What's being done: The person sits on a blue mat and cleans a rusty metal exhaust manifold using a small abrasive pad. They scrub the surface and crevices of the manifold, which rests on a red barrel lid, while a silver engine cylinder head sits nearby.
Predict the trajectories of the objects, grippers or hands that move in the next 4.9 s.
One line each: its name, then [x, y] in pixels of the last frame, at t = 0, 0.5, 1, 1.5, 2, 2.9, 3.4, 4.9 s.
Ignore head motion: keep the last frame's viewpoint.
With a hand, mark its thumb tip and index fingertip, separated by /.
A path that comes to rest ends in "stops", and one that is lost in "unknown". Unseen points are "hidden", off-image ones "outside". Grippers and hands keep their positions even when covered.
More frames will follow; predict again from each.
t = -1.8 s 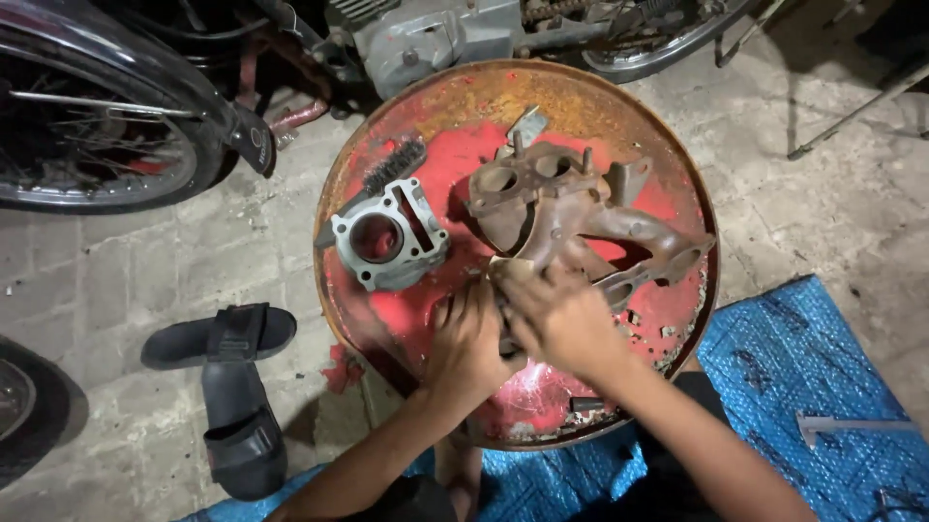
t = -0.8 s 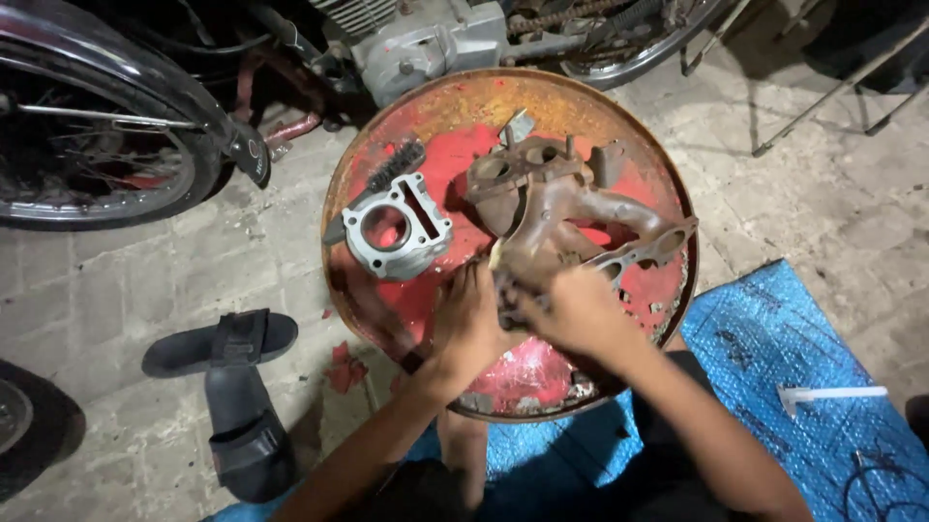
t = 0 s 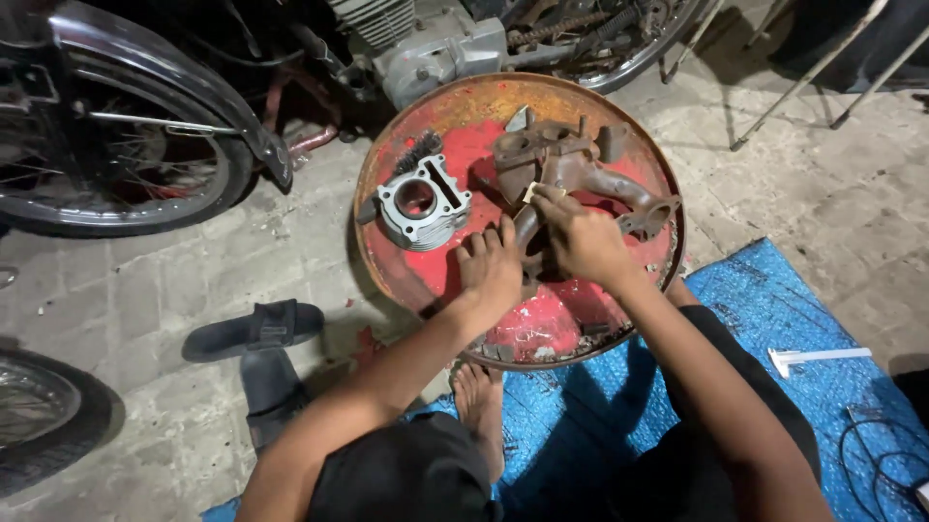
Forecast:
small abrasive pad: [539, 193] [528, 193] [533, 199] [543, 167] [524, 195] [536, 190] [527, 270] [541, 279]
rusty exhaust manifold: [576, 181] [573, 176] [582, 180] [581, 157] [582, 158] [580, 169] [578, 176] [580, 181]
left hand: [520, 276]/[503, 215] [516, 279]/[505, 218] [507, 286]/[494, 236] [535, 263]/[514, 215] [540, 248]/[523, 217] [551, 258]/[524, 228] [543, 236]/[528, 231] [546, 248]/[528, 239]
right hand: [560, 239]/[534, 206] [559, 235]/[537, 204] [562, 230]/[538, 206] [565, 200]/[551, 180] [551, 223]/[535, 207] [557, 213]/[540, 200] [544, 282]/[540, 280] [541, 283]/[533, 276]

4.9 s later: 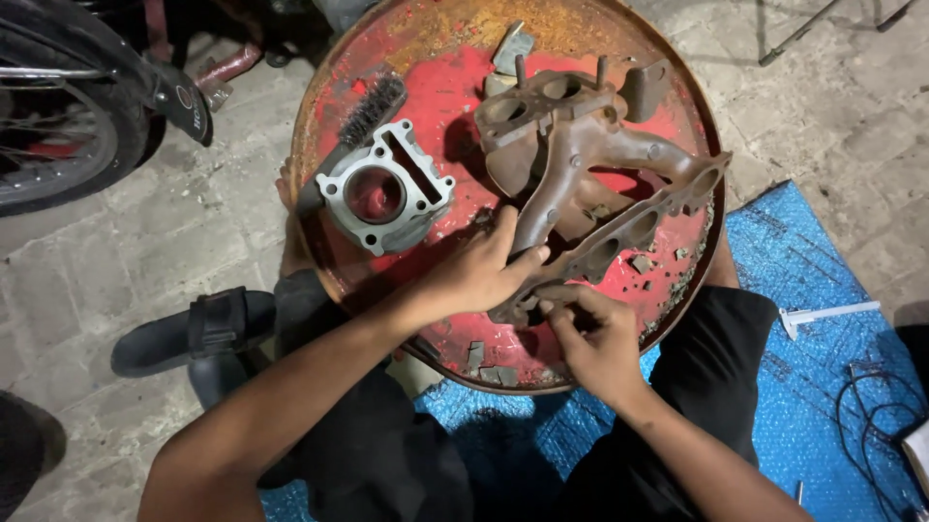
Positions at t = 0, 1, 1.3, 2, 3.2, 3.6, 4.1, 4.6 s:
small abrasive pad: [543, 303] [582, 291] [583, 296] [569, 302] [574, 278] [558, 294] [562, 324] [563, 330]
left hand: [546, 257]/[521, 238] [558, 306]/[582, 267] [556, 311]/[582, 275] [549, 302]/[578, 279] [555, 302]/[569, 279] [556, 295]/[564, 274] [555, 305]/[572, 294] [557, 302]/[570, 305]
right hand: [543, 307]/[532, 300] [578, 305]/[591, 273] [569, 310]/[585, 279] [556, 315]/[559, 300] [574, 308]/[582, 304] [560, 316]/[566, 304] [581, 308]/[580, 320] [574, 310]/[575, 323]

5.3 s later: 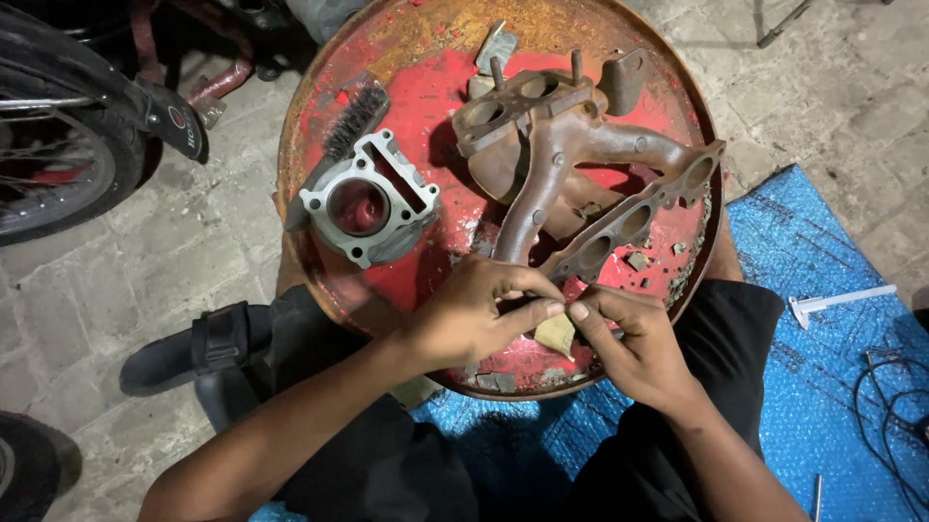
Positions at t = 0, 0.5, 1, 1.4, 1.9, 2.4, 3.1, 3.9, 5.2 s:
small abrasive pad: [556, 331] [552, 336] [549, 336] [552, 335] [551, 336] [553, 331] [557, 319] [552, 319] [516, 328]
left hand: [546, 305]/[560, 307] [544, 310]/[560, 311] [544, 314]/[558, 315] [543, 318]/[558, 316] [542, 317]/[556, 315] [539, 319]/[556, 315] [541, 318]/[554, 316] [534, 317]/[546, 314] [494, 336]/[488, 320]
right hand: [576, 310]/[579, 340] [570, 316]/[569, 334] [567, 322]/[563, 325] [565, 328]/[566, 328] [565, 324]/[564, 342] [564, 330]/[563, 331] [565, 328]/[563, 330] [563, 330]/[558, 332] [517, 343]/[536, 362]

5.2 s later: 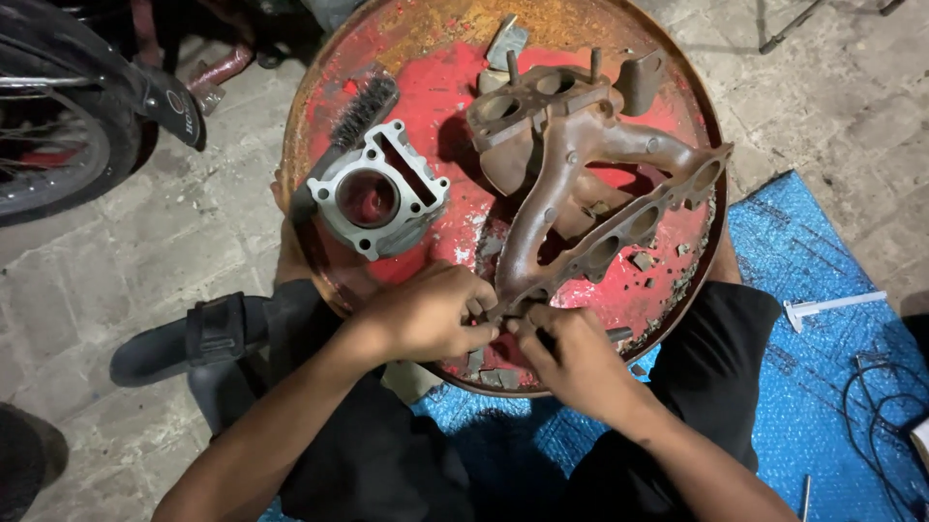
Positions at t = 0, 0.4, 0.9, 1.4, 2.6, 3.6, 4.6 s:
small abrasive pad: [514, 320] [516, 314] [534, 316] [521, 331] hidden hidden [533, 335]
left hand: [492, 328]/[486, 312] [490, 329]/[488, 302] [499, 329]/[488, 317] [495, 339]/[496, 312] [501, 336]/[488, 328] [500, 336]/[490, 321] [501, 341]/[484, 339]
right hand: [515, 335]/[534, 354] [513, 331]/[532, 354] [555, 336]/[555, 355] [534, 349]/[541, 352] [521, 352]/[528, 330] [530, 341]/[529, 323] [541, 356]/[539, 342]

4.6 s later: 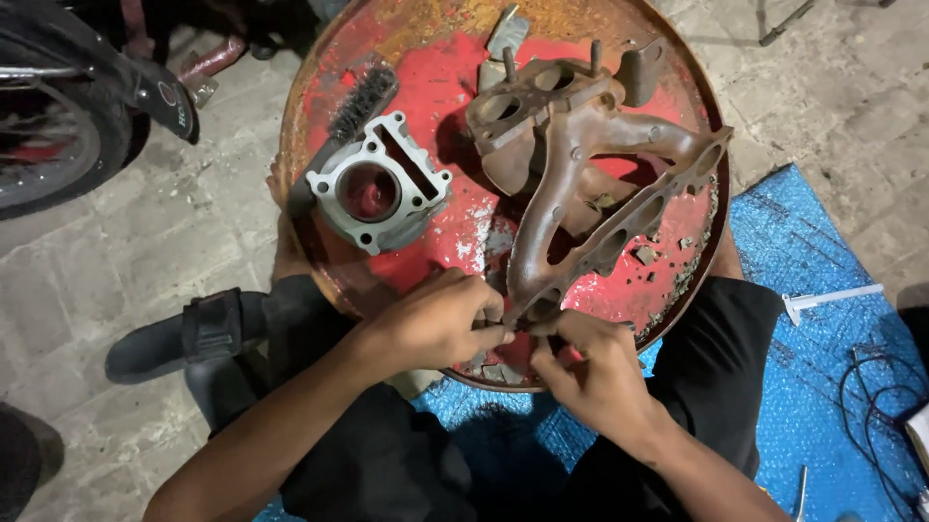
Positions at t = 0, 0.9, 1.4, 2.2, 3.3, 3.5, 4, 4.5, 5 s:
left hand: [501, 336]/[484, 335] [506, 334]/[497, 325] [506, 331]/[505, 309] [512, 334]/[504, 316] [497, 333]/[494, 326] [496, 333]/[494, 325] [496, 338]/[490, 331] [497, 336]/[493, 323] [497, 333]/[494, 319]
right hand: [542, 352]/[540, 338] [533, 326]/[535, 335] [531, 325]/[537, 343] [533, 327]/[525, 329] [531, 341]/[532, 334] [531, 339]/[530, 330] [530, 343]/[525, 328] [531, 354]/[521, 333] [530, 354]/[522, 335]

